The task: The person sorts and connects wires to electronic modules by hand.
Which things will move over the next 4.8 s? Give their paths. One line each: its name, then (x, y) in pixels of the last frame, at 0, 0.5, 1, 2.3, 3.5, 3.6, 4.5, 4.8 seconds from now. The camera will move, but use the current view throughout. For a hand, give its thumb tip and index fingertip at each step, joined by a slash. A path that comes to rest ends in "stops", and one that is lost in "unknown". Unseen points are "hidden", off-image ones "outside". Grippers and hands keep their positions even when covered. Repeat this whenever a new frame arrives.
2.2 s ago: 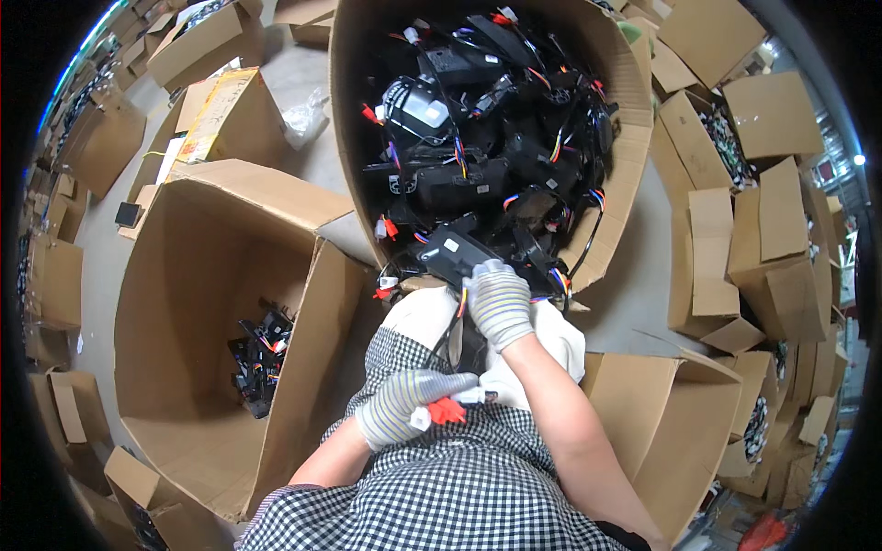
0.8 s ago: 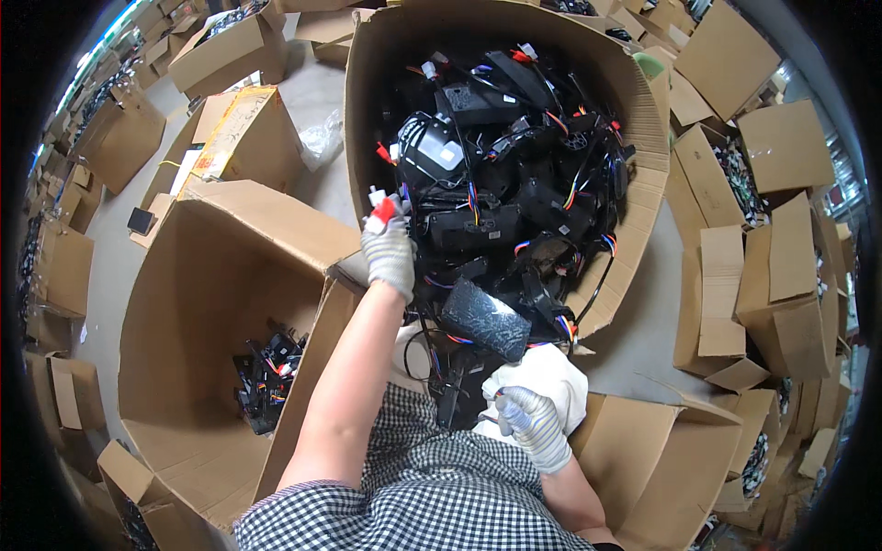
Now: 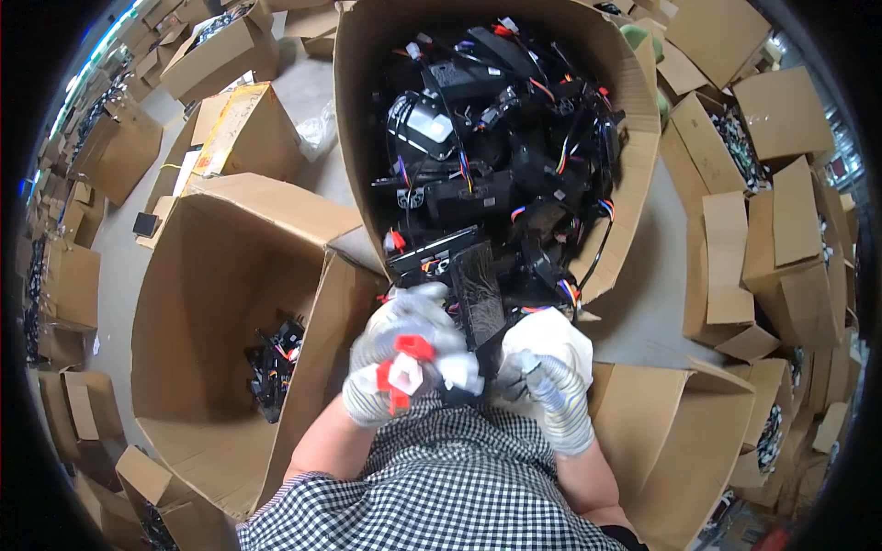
white test plug with coloured wires: (528, 362) (471, 409) (465, 418) (542, 201) (502, 280) (513, 273) (479, 371) (491, 397)
bunch of black display modules with cables: (462, 317) (466, 337) (463, 327) (469, 306) (467, 315) (466, 315) (471, 316) (474, 319)
left hand: (428, 341)/(445, 311) (463, 403)/(464, 395) (459, 411)/(463, 411) (427, 377)/(450, 361) (430, 362)/(428, 348) (389, 357)/(424, 354) (452, 381)/(454, 365) (468, 405)/(469, 398)
right hand: (533, 364)/(518, 365) (487, 418)/(477, 406) (470, 427)/(463, 422) (548, 228)/(537, 225) (519, 288)/(524, 282) (522, 279)/(524, 276) (496, 379)/(493, 373) (499, 402)/(497, 400)

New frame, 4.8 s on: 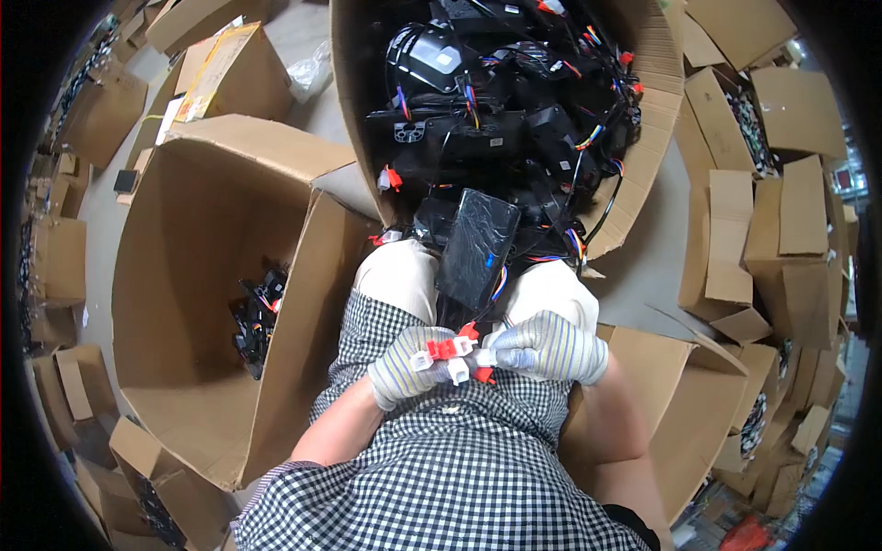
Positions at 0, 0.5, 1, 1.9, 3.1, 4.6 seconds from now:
white test plug with coloured wires: (489, 357) (502, 351) (621, 170) (484, 326) (493, 347) (433, 85)
bunch of black display modules with cables: (471, 269) (463, 265) (467, 254) (480, 262) (490, 265) (461, 251)
left hand: (464, 365)/(464, 356) (475, 367)/(483, 349) (468, 356)/(476, 321) (402, 262)/(416, 222) (460, 353)/(463, 348) (416, 306)/(446, 306)
right hand: (499, 363)/(496, 360) (507, 354)/(497, 355) (625, 177)/(612, 172) (497, 331)/(487, 326) (511, 345)/(491, 372) (442, 84)/(447, 98)

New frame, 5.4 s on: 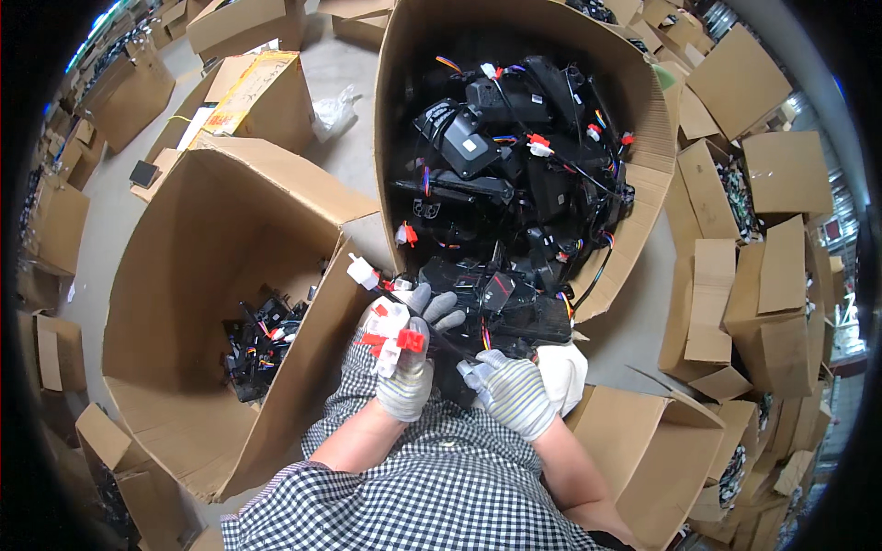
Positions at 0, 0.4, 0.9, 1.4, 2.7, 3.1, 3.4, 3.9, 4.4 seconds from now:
white test plug with coloured wires: (467, 371) (529, 349) (519, 362) (526, 404) (430, 183) (478, 370) (499, 365) (497, 347) (480, 405)
left hand: (424, 325)/(424, 289) (431, 341)/(438, 319) (467, 376)/(473, 349) (466, 411)/(493, 389) (440, 373)/(458, 359) (424, 335)/(424, 308) (409, 298)/(425, 291) (444, 334)/(443, 322) (448, 391)/(464, 389)
right hand: (474, 380)/(467, 369) (547, 353)/(519, 371) (544, 364)/(526, 386) (541, 398)/(528, 416) (450, 179)/(445, 196) (488, 384)/(480, 376) (504, 371)/(509, 372) (512, 347)/(500, 364) (484, 408)/(479, 417)

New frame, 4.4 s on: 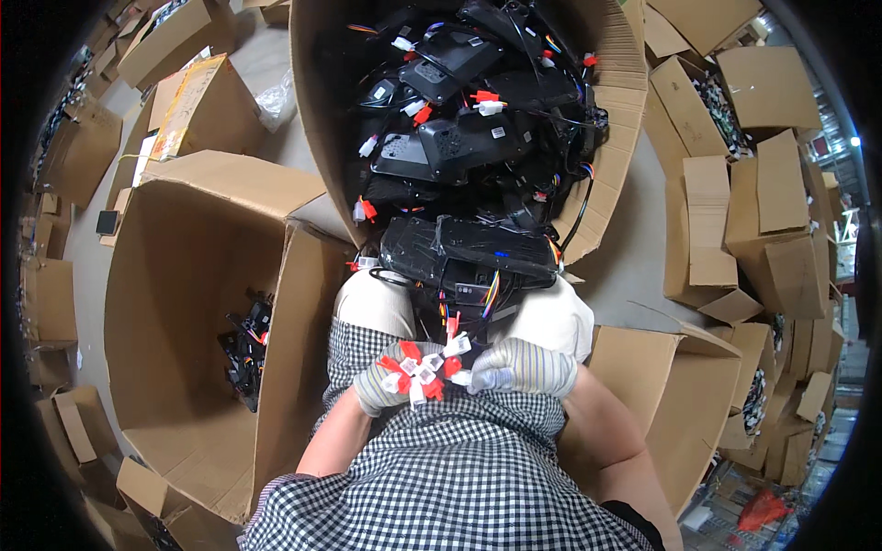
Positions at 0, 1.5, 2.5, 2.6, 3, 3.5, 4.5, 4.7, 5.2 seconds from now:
white test plug with coloured wires: (469, 379) (471, 261) (470, 355) (473, 355) (462, 356) (471, 362) (464, 436) (450, 408) (483, 271)
bunch of black display modules with cables: (463, 269) (462, 270) (457, 257) (464, 256) (462, 260) (466, 258) (191, 314) (147, 345) (234, 347)
black display module with cable: hidden hidden hidden hidden hidden hidden (434, 233) (434, 233) (440, 287)
left hand: (432, 368)/(451, 361) (396, 299)/(406, 284) (432, 344)/(427, 347) (424, 342)/(420, 344) (419, 346)/(415, 348) (407, 328)/(406, 324) unknown
right hand: (472, 383)/(471, 390) (475, 273)/(489, 271) (486, 356)/(480, 375) (484, 356)/(476, 376) (471, 358)/(462, 373) (482, 379)/(477, 379) (471, 447)/(460, 442) (458, 414)/(446, 414) (487, 276)/(466, 275)

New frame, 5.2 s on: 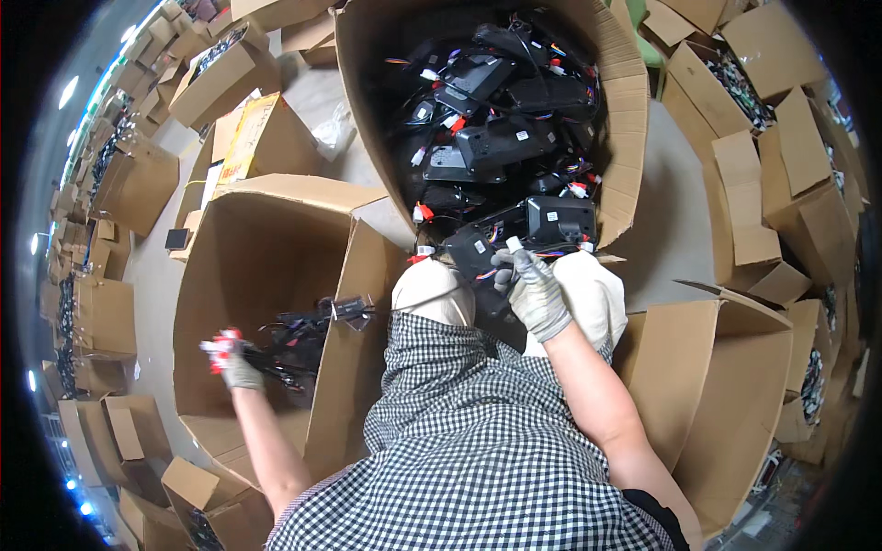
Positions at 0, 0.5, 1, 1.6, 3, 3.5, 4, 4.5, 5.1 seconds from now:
white test plug with coloured wires: (515, 247) (447, 243) (447, 300) (423, 292) (473, 413) (484, 418) (470, 414) (439, 421) (458, 406)
black display module with cable: (477, 259) (476, 311) (465, 337) (459, 343) (502, 291) (509, 290) (440, 272) (351, 287) (295, 309)
left hand: (218, 339)/(220, 344) (292, 295)/(282, 265) (311, 262)/(333, 202) (414, 307)/(408, 275) (482, 352)/(485, 329) (506, 333)/(510, 313) (468, 308)/(464, 294) (342, 302)/(352, 283) (289, 315)/(302, 301)
right hand: (519, 249)/(502, 253) (463, 258)/(464, 251) (458, 306)/(456, 300) (424, 298)/(431, 306) (487, 419)/(492, 412) (497, 426)/(500, 418) (482, 420)/(488, 409) (445, 424)/(455, 416) (460, 408)/(468, 402)

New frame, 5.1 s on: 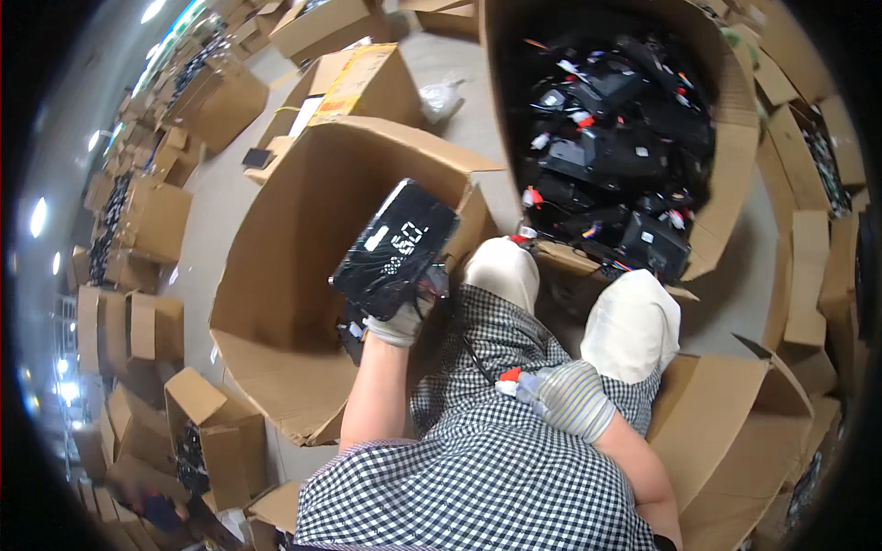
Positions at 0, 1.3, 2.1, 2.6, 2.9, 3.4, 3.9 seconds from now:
white test plug with coloured wires: (521, 391) (744, 208) (570, 304) (581, 332) (572, 350) (572, 350) (581, 242)
black display module with cable: (653, 248) (681, 235) (607, 235) (608, 235) (603, 237) (604, 236) (554, 293)
left hand: (379, 253)/(396, 244) (511, 254)/(516, 242) (548, 235)/(553, 225) (567, 325)/(570, 322) (566, 349)/(568, 345) (566, 351)/(567, 349) (510, 411)/(542, 376)
right hand: (523, 394)/(531, 389) (738, 217)/(725, 211) (581, 307)/(568, 300) (590, 333)/(591, 333) (578, 353)/(576, 351) (579, 354)/(576, 359) (589, 251)/(591, 248)

